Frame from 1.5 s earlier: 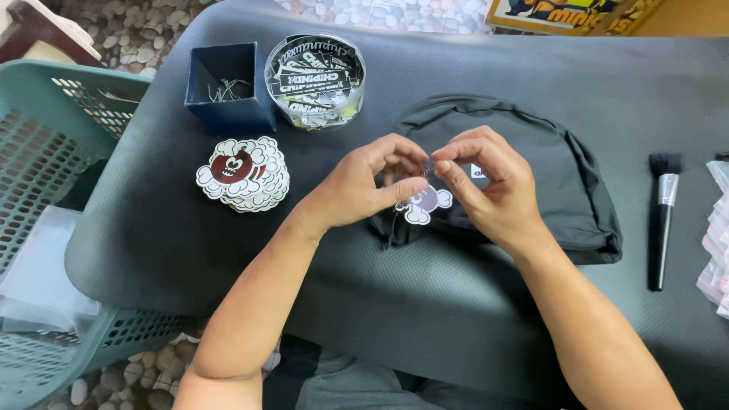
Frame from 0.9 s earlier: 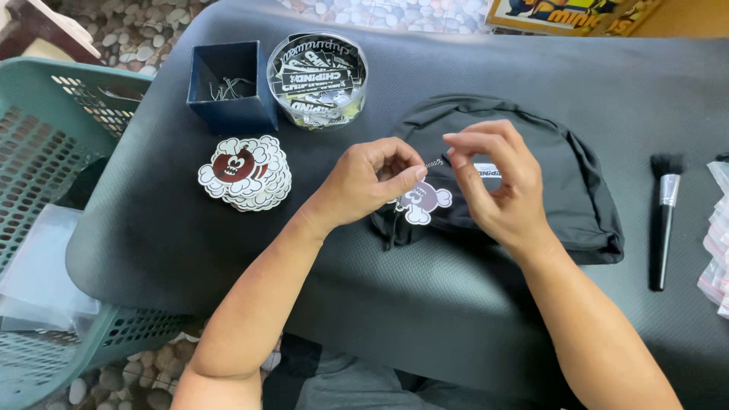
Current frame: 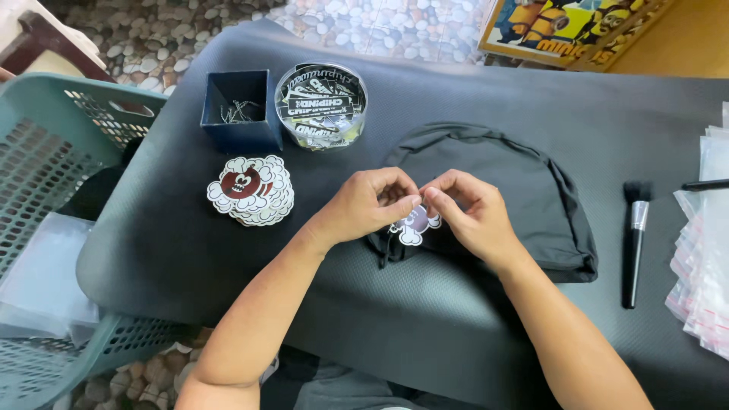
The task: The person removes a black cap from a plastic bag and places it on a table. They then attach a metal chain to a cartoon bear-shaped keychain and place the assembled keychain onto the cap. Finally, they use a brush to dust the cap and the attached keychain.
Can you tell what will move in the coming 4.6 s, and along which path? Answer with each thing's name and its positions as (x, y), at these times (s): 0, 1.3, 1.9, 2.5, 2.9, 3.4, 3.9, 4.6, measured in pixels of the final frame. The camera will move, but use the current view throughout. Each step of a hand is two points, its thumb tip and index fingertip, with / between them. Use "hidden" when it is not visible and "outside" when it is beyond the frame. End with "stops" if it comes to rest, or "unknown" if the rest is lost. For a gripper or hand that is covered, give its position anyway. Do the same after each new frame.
small metal chain: (420, 196) (422, 200) (419, 209) (402, 212) (395, 212) (392, 214) (398, 211) (394, 217)
left hand: (415, 201)/(417, 198) (397, 218)/(396, 220) (393, 220)/(391, 218) (395, 223)/(395, 220) (393, 222)/(393, 218) (393, 221)/(392, 215) (392, 221)/(392, 216) (399, 224)/(396, 217)
right hand: (428, 190)/(421, 197) (431, 195)/(429, 196) (439, 208)/(432, 211) (413, 222)/(411, 220) (401, 228)/(401, 227) (398, 220)/(399, 221) (411, 205)/(404, 204) (404, 221)/(406, 225)

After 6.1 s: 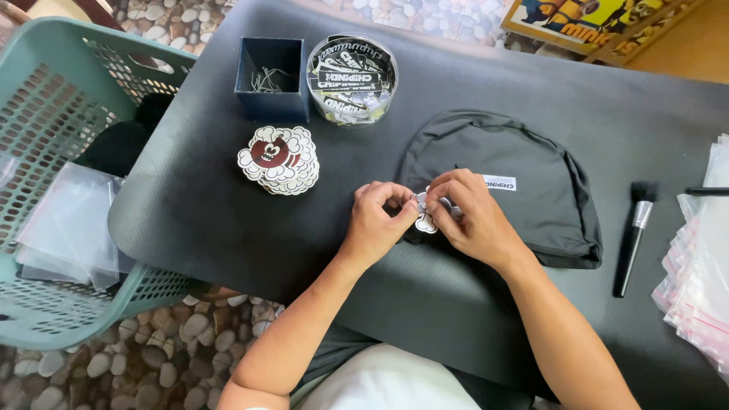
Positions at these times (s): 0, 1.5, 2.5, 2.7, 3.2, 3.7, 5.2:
right hand: (429, 204)/(433, 203) (418, 205)/(417, 200) (424, 202)/(423, 200) (424, 202)/(422, 201) (423, 203)/(422, 202) (422, 200)/(423, 199) (424, 201)/(428, 201)

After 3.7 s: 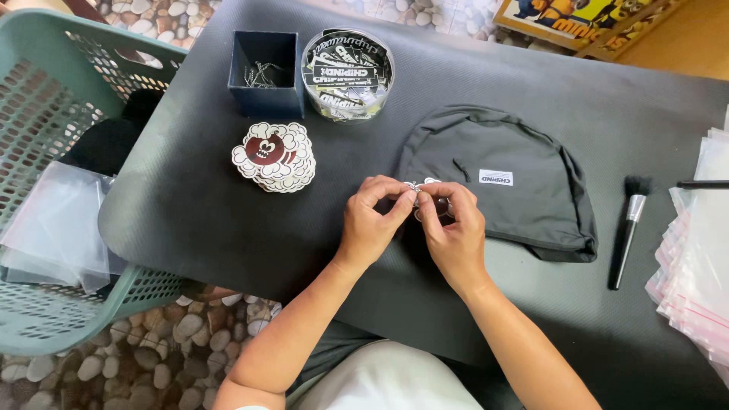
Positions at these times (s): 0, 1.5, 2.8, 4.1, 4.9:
cartoon bear-shaped keychain tag: (429, 202) (428, 203) (424, 215) (426, 224) (429, 220)
left hand: (413, 193)/(411, 193) (416, 195)/(418, 196) (420, 209)/(422, 200) (426, 203)/(422, 196) (426, 198)/(422, 193)
right hand: (421, 196)/(421, 194) (422, 196)/(427, 196) (427, 205)/(432, 201) (432, 200)/(434, 197) (436, 198)/(436, 197)

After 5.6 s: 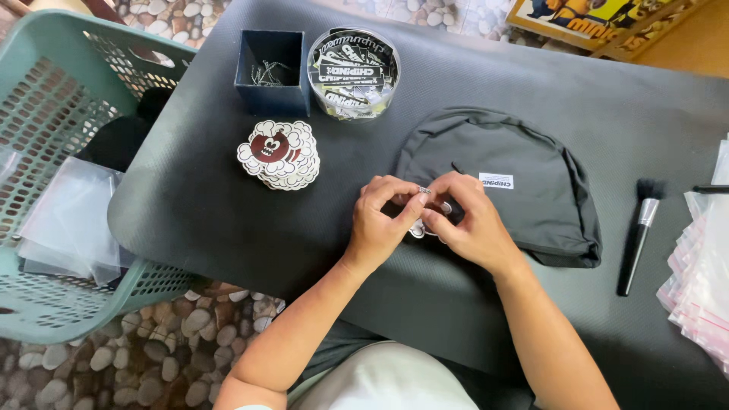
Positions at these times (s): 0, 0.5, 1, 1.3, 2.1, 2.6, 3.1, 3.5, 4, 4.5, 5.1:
cartoon bear-shaped keychain tag: (426, 219) (420, 218) (417, 220) (423, 214) (427, 212) (436, 175) (428, 192) stops
small metal chain: (424, 190) (419, 189) (416, 192) (422, 189) (413, 194) (414, 200) (418, 211) stops
black makeup brush: (639, 235) (639, 235) (639, 235) (639, 235) (639, 235) (639, 235) (639, 235) (639, 235) (639, 235) (640, 235) (637, 207)
left hand: (425, 197)/(419, 193) (422, 196)/(416, 194) (419, 196)/(417, 194) (424, 192)/(419, 189) (415, 196)/(409, 195) (407, 195)/(406, 185) (410, 186)/(412, 177) (410, 187)/(412, 178) (416, 191)/(416, 182) stops
right hand: (422, 214)/(428, 202) (409, 207)/(423, 219) (408, 211)/(424, 222) (416, 207)/(427, 210) (432, 234)/(440, 207) (457, 193)/(459, 178) (499, 165)/(504, 162) (490, 174)/(498, 180) (506, 192)/(505, 184) (645, 231)/(680, 223) (635, 226)/(646, 205)

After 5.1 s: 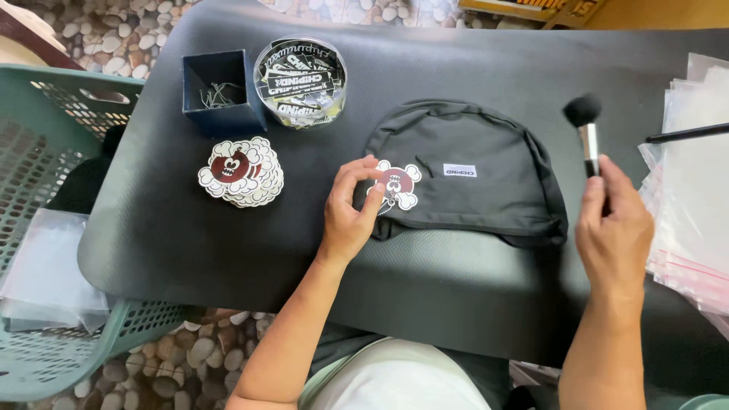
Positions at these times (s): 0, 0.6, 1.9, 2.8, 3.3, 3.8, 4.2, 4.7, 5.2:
black makeup brush: (592, 165) (493, 178) (531, 155) (474, 164) (591, 142) (625, 158) (517, 186) (461, 149) (550, 188)
left hand: (379, 186)/(379, 177) (383, 158)/(370, 145) (394, 133)/(395, 113) (425, 101)/(422, 99) (425, 102)/(423, 100) (429, 100)/(426, 103) (427, 98)/(426, 99) (421, 77)/(420, 88) (426, 95)/(423, 95)
right hand: (594, 184)/(601, 161) (504, 190)/(503, 177) (543, 164)/(536, 154) (483, 183)/(481, 162) (586, 153)/(587, 144) (621, 161)/(611, 173) (552, 170)/(540, 175) (489, 142)/(481, 133) (567, 191)/(561, 180)

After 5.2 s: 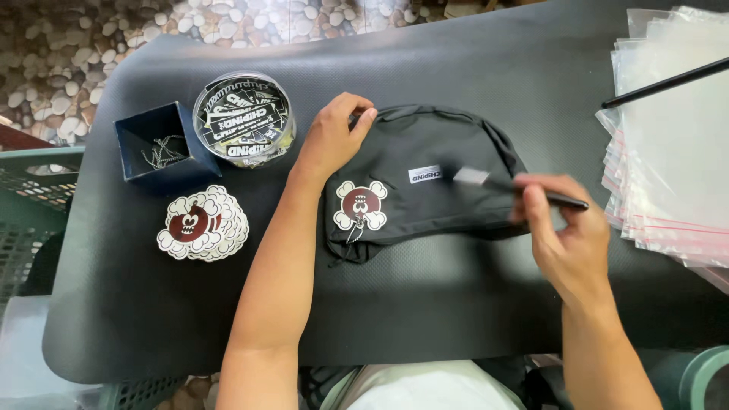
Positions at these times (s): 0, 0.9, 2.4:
black cap: (424, 177) (428, 174) (497, 114)
black makeup brush: (510, 186) (545, 147) (609, 215)
left hand: (373, 109)/(371, 108) (377, 110)/(372, 109) (388, 203)/(384, 211)
right hand: (527, 185)/(519, 176) (561, 135)/(558, 141) outside/(654, 176)

